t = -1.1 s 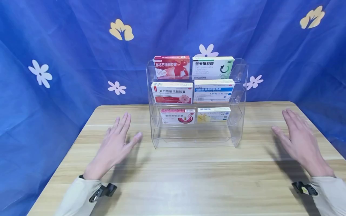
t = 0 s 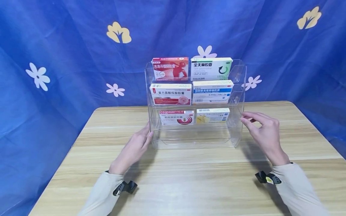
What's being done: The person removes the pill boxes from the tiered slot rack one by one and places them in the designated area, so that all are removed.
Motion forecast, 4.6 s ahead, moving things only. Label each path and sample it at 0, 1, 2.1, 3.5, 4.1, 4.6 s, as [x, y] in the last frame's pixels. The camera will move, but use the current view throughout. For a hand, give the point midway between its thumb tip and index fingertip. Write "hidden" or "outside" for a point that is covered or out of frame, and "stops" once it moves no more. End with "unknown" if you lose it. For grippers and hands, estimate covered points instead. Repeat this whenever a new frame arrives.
white pill box with magenta arcs: [177, 118] [177, 118] [176, 118] [182, 121] [181, 142] [176, 156]
right hand: [234, 117] [190, 112] [180, 113] [190, 114] [187, 134] [180, 149]

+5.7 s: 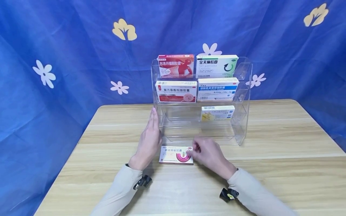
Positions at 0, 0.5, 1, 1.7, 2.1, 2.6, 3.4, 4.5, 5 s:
yellow and white pill box: [217, 113] [217, 113] [217, 113] [217, 113] [215, 115] [214, 116] [214, 116] [219, 128] [219, 140]
left hand: [147, 121] [147, 121] [147, 121] [148, 119] [145, 119] [150, 117] [146, 102] stops
right hand: [182, 154] [178, 160] [210, 121] [221, 108] [221, 112] [219, 113] [221, 114] [225, 117] [224, 129]

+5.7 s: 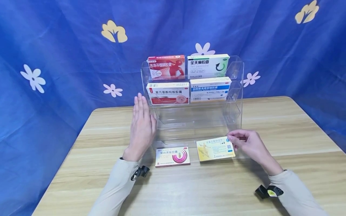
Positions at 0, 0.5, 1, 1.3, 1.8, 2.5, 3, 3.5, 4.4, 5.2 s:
yellow and white pill box: [215, 149] [215, 153] [208, 151] [211, 153] stops
right hand: [219, 139] [218, 147] [216, 148] [216, 149] [217, 142] [225, 109] [227, 88] [225, 80] [219, 82] [220, 75]

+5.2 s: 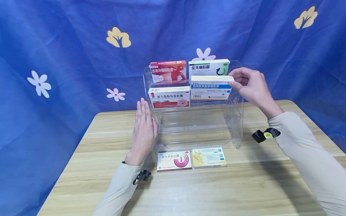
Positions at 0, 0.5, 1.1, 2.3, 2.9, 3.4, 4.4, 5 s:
white pill box with blue and orange stripes: [211, 88] [215, 83] [222, 96] [218, 142] [220, 152] [219, 157] [220, 169] [220, 176]
right hand: [221, 79] [225, 72] [234, 84] [225, 128] [226, 137] [224, 142] [225, 153] [224, 160]

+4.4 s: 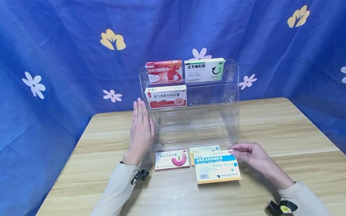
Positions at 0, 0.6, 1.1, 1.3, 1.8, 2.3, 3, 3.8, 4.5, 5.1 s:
white pill box with blue and orange stripes: [217, 167] [217, 173] [215, 175] [215, 177] stops
right hand: [222, 152] [221, 158] [219, 161] [218, 162] [218, 163] [216, 161] [219, 156] [209, 130] [199, 106] [185, 94]

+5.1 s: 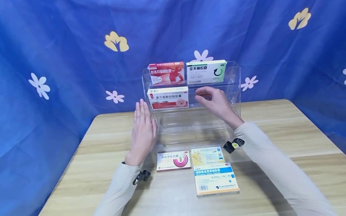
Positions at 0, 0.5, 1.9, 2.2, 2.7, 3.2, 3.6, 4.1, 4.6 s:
white pill box with red lower band: [168, 98] [168, 98] [168, 98] [168, 97] [169, 91] [173, 94] [176, 102] [181, 117] [183, 125]
right hand: [187, 95] [181, 93] [177, 92] [177, 91] [180, 87] [185, 93] [189, 101] [194, 112] [196, 121]

